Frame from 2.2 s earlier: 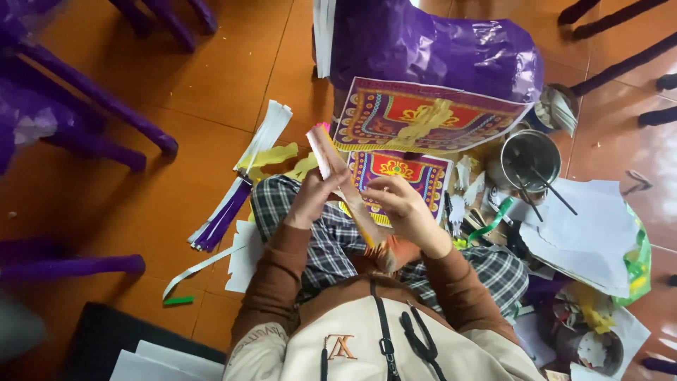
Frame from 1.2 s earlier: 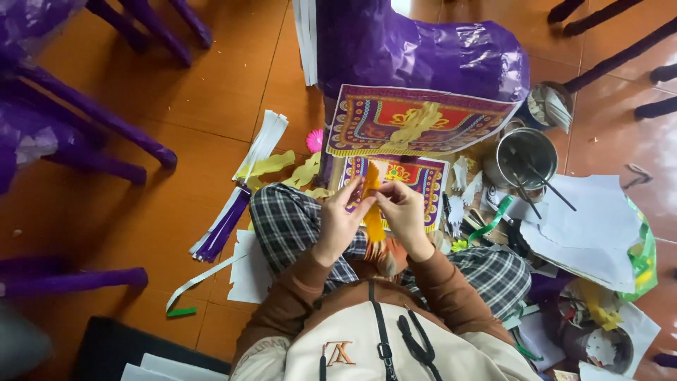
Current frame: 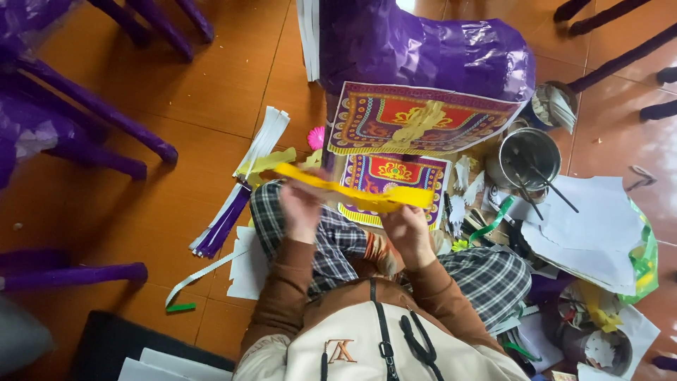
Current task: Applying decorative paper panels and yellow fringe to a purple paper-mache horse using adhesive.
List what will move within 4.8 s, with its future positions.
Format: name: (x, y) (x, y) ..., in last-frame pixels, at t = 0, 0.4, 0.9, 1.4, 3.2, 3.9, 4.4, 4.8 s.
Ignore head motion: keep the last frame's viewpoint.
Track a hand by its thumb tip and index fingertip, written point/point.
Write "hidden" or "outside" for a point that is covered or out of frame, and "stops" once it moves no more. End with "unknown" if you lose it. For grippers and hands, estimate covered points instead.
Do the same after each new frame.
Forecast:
yellow fringe mane strip: (381, 198) (402, 200) (390, 206) (389, 199) outside outside outside outside
yellow fringe strip: (317, 182) (313, 223) (308, 274) stops
left hand: (291, 173)/(299, 165) (320, 254)/(320, 257) (359, 185)/(369, 162) (371, 186)/(377, 176) outside outside outside outside
right hand: (398, 204)/(398, 198) (407, 196)/(410, 177) (395, 199)/(391, 162) (393, 191)/(386, 157) unknown

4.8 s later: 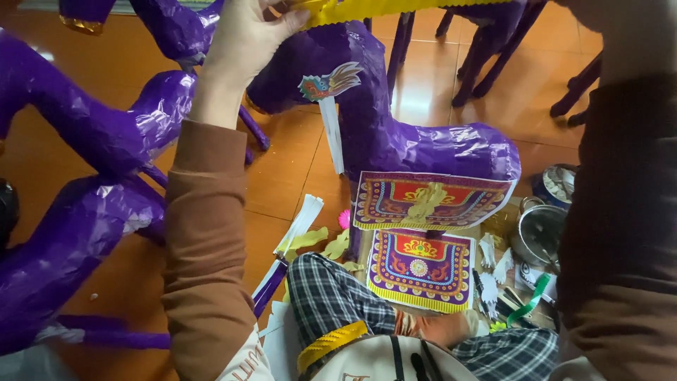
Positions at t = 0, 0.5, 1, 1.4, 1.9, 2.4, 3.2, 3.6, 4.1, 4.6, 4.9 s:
yellow fringe mane strip: (397, 6) (388, 28) (380, 36) (367, 38) (360, 37) (360, 38) (360, 32) stops

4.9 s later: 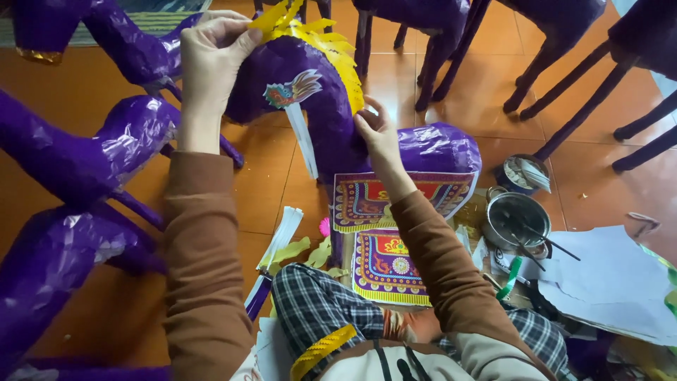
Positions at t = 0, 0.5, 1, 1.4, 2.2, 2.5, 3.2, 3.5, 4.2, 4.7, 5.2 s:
yellow fringe mane strip: (323, 44) (346, 58) hidden hidden (441, 114) (461, 115) (472, 90) stops
purple paper-mache horse: (391, 152) (391, 152) (400, 138) (422, 136) (385, 158) (398, 156) (395, 165) stops
thin dark glue brush: (529, 253) (529, 253) (529, 253) (529, 253) (529, 253) (529, 253) hidden hidden (500, 223) (576, 149) (560, 117)
left hand: (264, 28)/(258, 25) (317, 220)/(305, 205) (355, 228)/(350, 229) (392, 256)/(388, 241) (350, 245)/(333, 225) (357, 240)/(339, 216) (350, 252)/(343, 242) (360, 270)/(360, 265) (355, 254)/(346, 242) (362, 240)/(346, 225) (357, 236)/(348, 230)
right hand: (356, 116)/(363, 98) (389, 228)/(393, 224) (343, 238)/(340, 224) (349, 161)/(364, 163) (438, 210)/(431, 191) (447, 205)/(453, 193) (471, 229)/(477, 209) (510, 235)/(515, 231) (500, 246)/(498, 246) (558, 203)/(561, 196) (552, 175)/(548, 166)

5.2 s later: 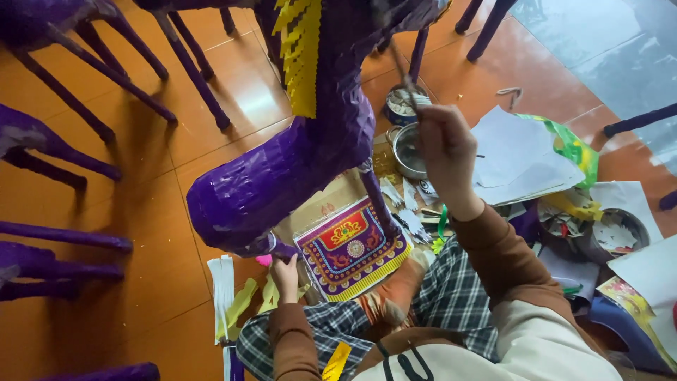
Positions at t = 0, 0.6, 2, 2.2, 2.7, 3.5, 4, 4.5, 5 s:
thin dark glue brush: (402, 72) (368, 187) (342, 198) (361, 186) (241, 255) (381, 169) (376, 171) (292, 226) (429, 156)
right hand: (429, 121)/(421, 114) (387, 204)/(387, 199) (361, 227)/(351, 219) (361, 219)/(356, 216) (277, 266)/(271, 264) (388, 203)/(386, 196) (389, 199)/(384, 191) (314, 242)/(312, 236) (434, 174)/(432, 168)

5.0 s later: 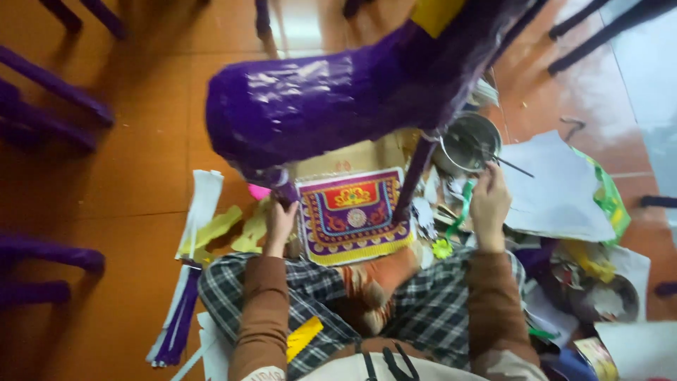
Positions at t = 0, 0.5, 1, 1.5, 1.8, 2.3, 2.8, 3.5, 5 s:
thin dark glue brush: (486, 153) (461, 151) (486, 162) (361, 198) (375, 247) (359, 194) (377, 254) (477, 161) (476, 169)
pale yellow wavy paper cutout: (252, 229) (252, 229) (252, 229) (252, 229) (252, 229) (252, 229) (252, 229) (259, 212) (239, 206)
left hand: (299, 200)/(281, 193) (325, 229)/(314, 211) (335, 249)/(318, 210) (333, 250)/(316, 214) (332, 249)/(316, 212) (332, 250)/(315, 214) (332, 248)/(316, 213) (270, 225)/(260, 212) (244, 212)/(236, 210)
right hand: (486, 175)/(487, 168) (480, 170)/(479, 167) (476, 196)/(483, 189) (381, 216)/(373, 210) (394, 254)/(388, 249) (378, 221)/(370, 207) (401, 268)/(393, 262) (491, 191)/(490, 181) (391, 239)/(389, 233)

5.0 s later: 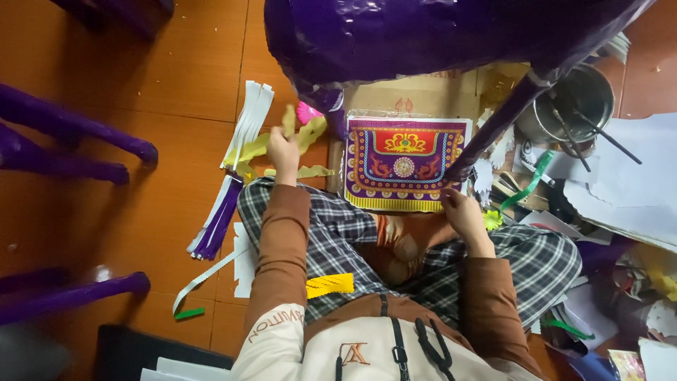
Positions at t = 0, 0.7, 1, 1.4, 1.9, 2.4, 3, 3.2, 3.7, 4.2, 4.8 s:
pale yellow wavy paper cutout: (288, 129) (380, 181) (399, 158) (408, 160) (408, 166) (409, 164) (403, 164) (403, 164) (403, 164) (401, 158) (356, 212)
ornate purple and red paper panel: (404, 166) (404, 166) (404, 166) (404, 166) (404, 166) (404, 166) (404, 166) (405, 168) (406, 172) (404, 170) (365, 211)
left hand: (292, 137)/(285, 133) (386, 180)/(381, 185) (399, 153)/(397, 148) (404, 153)/(409, 137) (413, 170)/(413, 140) (415, 169)/(415, 140) (362, 176)/(357, 172) (358, 176)/(346, 171) (362, 161)/(350, 158) (345, 148)/(339, 149) (352, 183)/(355, 180)
right hand: (441, 199)/(440, 192) (407, 192)/(400, 182) (402, 182)/(403, 181) (405, 178)/(409, 178) (415, 186)/(420, 178) (408, 210)/(396, 189) (402, 204)/(397, 199) (397, 207)/(396, 201) (370, 206)/(374, 199) (378, 192)/(387, 189) (376, 212)/(373, 185)

